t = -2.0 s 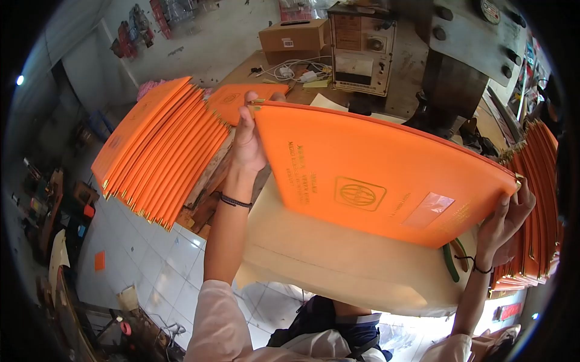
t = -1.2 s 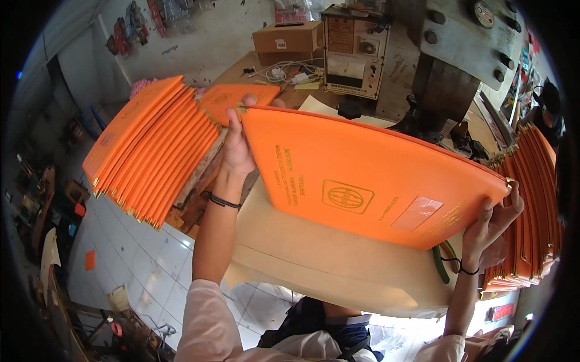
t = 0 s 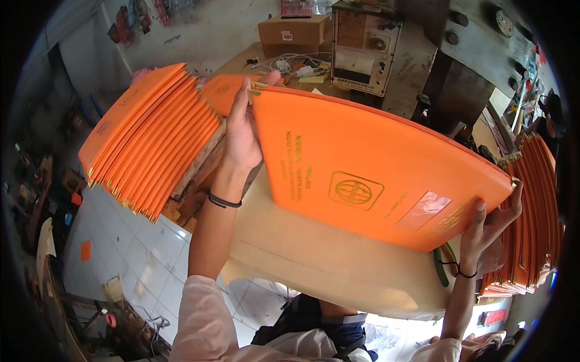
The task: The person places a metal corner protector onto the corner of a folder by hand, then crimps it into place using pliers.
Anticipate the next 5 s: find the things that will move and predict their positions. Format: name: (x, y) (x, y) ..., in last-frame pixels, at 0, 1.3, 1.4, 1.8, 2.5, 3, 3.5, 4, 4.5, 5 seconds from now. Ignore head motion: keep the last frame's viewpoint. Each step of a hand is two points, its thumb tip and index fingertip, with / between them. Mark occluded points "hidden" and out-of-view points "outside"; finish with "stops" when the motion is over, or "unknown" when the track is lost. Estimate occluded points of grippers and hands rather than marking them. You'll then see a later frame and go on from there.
orange folder with gold print: (372, 172) (398, 178) (403, 179) (401, 178) (377, 172) (377, 173) (375, 173) (373, 173) (381, 179) (378, 179)
left hand: (235, 83)/(267, 74) (232, 89)/(245, 78) (227, 89)/(243, 78) (227, 98)/(243, 79) (250, 91)/(258, 78) (247, 96)/(255, 87) (252, 94)/(258, 84) (254, 91)/(254, 76) (245, 94)/(257, 84) (236, 94)/(248, 88)
right hand: (483, 200)/(516, 182) (499, 198)/(518, 179) (501, 199)/(521, 178) (497, 197)/(513, 175) (504, 201)/(513, 182) (513, 201)/(514, 184) (499, 203)/(517, 184) (500, 208)/(520, 190) (512, 201)/(514, 185) (510, 200)/(513, 185)

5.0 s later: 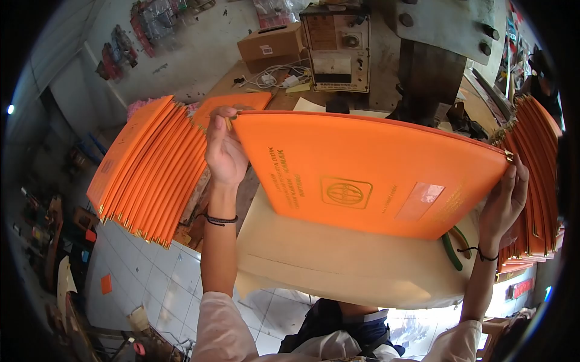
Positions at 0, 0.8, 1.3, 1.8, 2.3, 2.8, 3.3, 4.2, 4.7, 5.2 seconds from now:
orange folder with gold print: (362, 177) (360, 179) (360, 174) (361, 173) (360, 173) (361, 173) (360, 176) (364, 178) (398, 182) (376, 192)
left hand: (218, 122)/(227, 113) (208, 132)/(221, 125) (220, 119)/(231, 112) (223, 116)/(229, 107) (227, 124)/(228, 114) (223, 123)/(228, 101) (219, 131)/(230, 106) (222, 142)/(222, 110) (217, 144)/(215, 124) (211, 133)/(225, 121)
right hand: (510, 170)/(510, 155) (512, 175)/(513, 159) (511, 173)/(512, 156) (511, 172)/(512, 157) (512, 173)/(512, 156) (509, 172)/(510, 153) (510, 175)/(511, 157) (507, 177)/(512, 158) (495, 179)/(514, 158) (499, 172)/(506, 152)

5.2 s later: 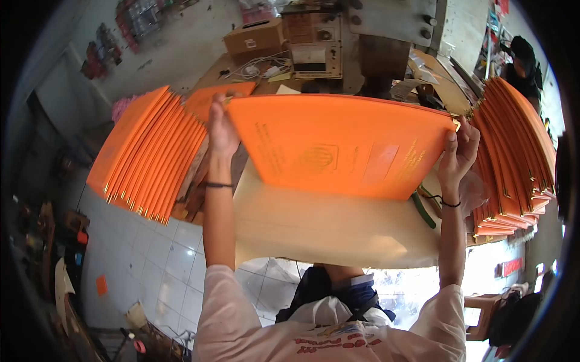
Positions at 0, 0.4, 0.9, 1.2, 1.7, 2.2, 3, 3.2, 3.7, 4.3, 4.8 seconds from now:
orange folder with gold print: (340, 147) (338, 153) (343, 167) (331, 207) (311, 214) (289, 208) (303, 193) (306, 189) (314, 182) (302, 241) (292, 244)
left hand: (211, 110)/(222, 101) (222, 106)/(224, 100) (219, 117)/(240, 109) (166, 132)/(182, 110) (152, 115)/(159, 82) (175, 142)/(172, 124) (188, 119)/(186, 105) (183, 118)/(186, 104) (197, 115)/(197, 98) (242, 106)/(244, 95) (274, 154)/(278, 150)
right hand: (451, 132)/(457, 116) (459, 125)/(454, 116) (460, 147)/(452, 141) (459, 230)/(463, 211) (434, 253)/(447, 230) (385, 245)/(398, 224) (400, 207)/(410, 195) (398, 202)/(409, 186) (411, 180)/(415, 166) (419, 257)/(408, 264) (382, 253)/(375, 253)

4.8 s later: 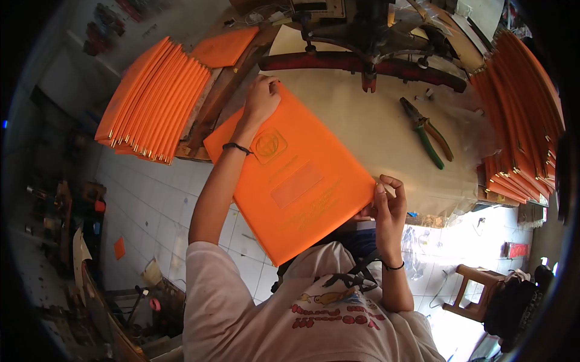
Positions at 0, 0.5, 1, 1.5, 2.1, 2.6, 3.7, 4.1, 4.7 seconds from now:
orange folder with gold print: (288, 172) (287, 169) (288, 168) (279, 161) (280, 158) (277, 164) stops
left hand: (273, 85)/(277, 82) (279, 83)/(279, 81) (275, 84)/(277, 83) (270, 79)/(276, 77) (270, 74)/(273, 67) (270, 74)/(273, 75) (271, 73)/(272, 76) (270, 74)/(271, 76) (274, 75)/(272, 81)
right hand: (382, 185)/(376, 186) (373, 186)/(369, 183) (375, 189)/(370, 179) (360, 183)/(357, 174) (360, 185)/(358, 176) (357, 149)/(353, 137) (302, 93)/(302, 89) stops

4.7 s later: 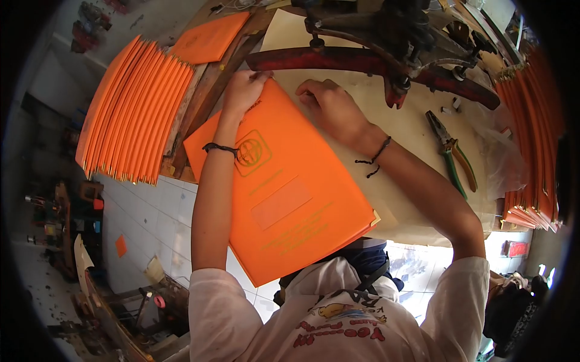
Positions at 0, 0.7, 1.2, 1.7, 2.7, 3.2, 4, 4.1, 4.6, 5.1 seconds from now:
left hand: (269, 73)/(266, 80) (263, 71)/(264, 68) (262, 71)/(262, 70) (259, 70)/(261, 72) (262, 76)/(263, 74) (263, 77)/(262, 77) (263, 74)/(268, 73) stops
right hand: (306, 98)/(304, 92) (288, 88)/(286, 80) (281, 83)/(275, 80) (281, 83)/(275, 82) (285, 82)/(278, 79) (285, 85)/(280, 81) (319, 108)/(312, 100) (335, 117)/(327, 108) (387, 224)/(388, 203) (374, 232)/(377, 218)

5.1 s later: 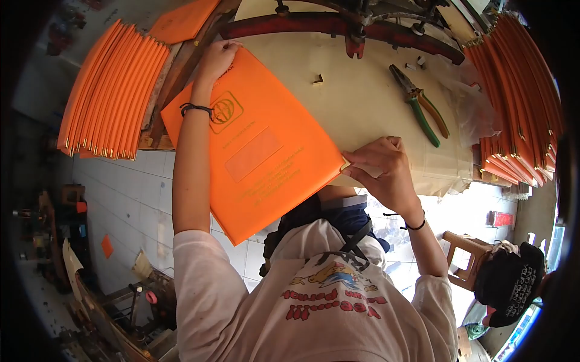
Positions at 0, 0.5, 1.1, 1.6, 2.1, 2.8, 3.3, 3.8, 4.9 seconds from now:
orange folder with gold print: (254, 143) (249, 143) (235, 130) (218, 110) (222, 110) (234, 96) (237, 97) (247, 95) (244, 92)
gold metal corner protector: (318, 81) (318, 81) (318, 81) (318, 81) (318, 88) (315, 100) (315, 100) (311, 116) (306, 116)
left hand: (235, 44)/(239, 46) (234, 48)/(237, 45) (280, 201)/(277, 150) (256, 168)/(249, 121) (303, 130)/(302, 114) (290, 120)/(293, 105) (285, 143)/(288, 108) (281, 144)/(295, 104) (279, 145)/(292, 100)
right hand: (348, 173)/(349, 158) (347, 174)/(350, 160) (337, 136)/(338, 120) (312, 127)/(312, 104) (328, 91)/(324, 87) (326, 102)/(321, 96) (321, 103)/(320, 94) (320, 123)/(317, 109) (312, 122)/(309, 116)

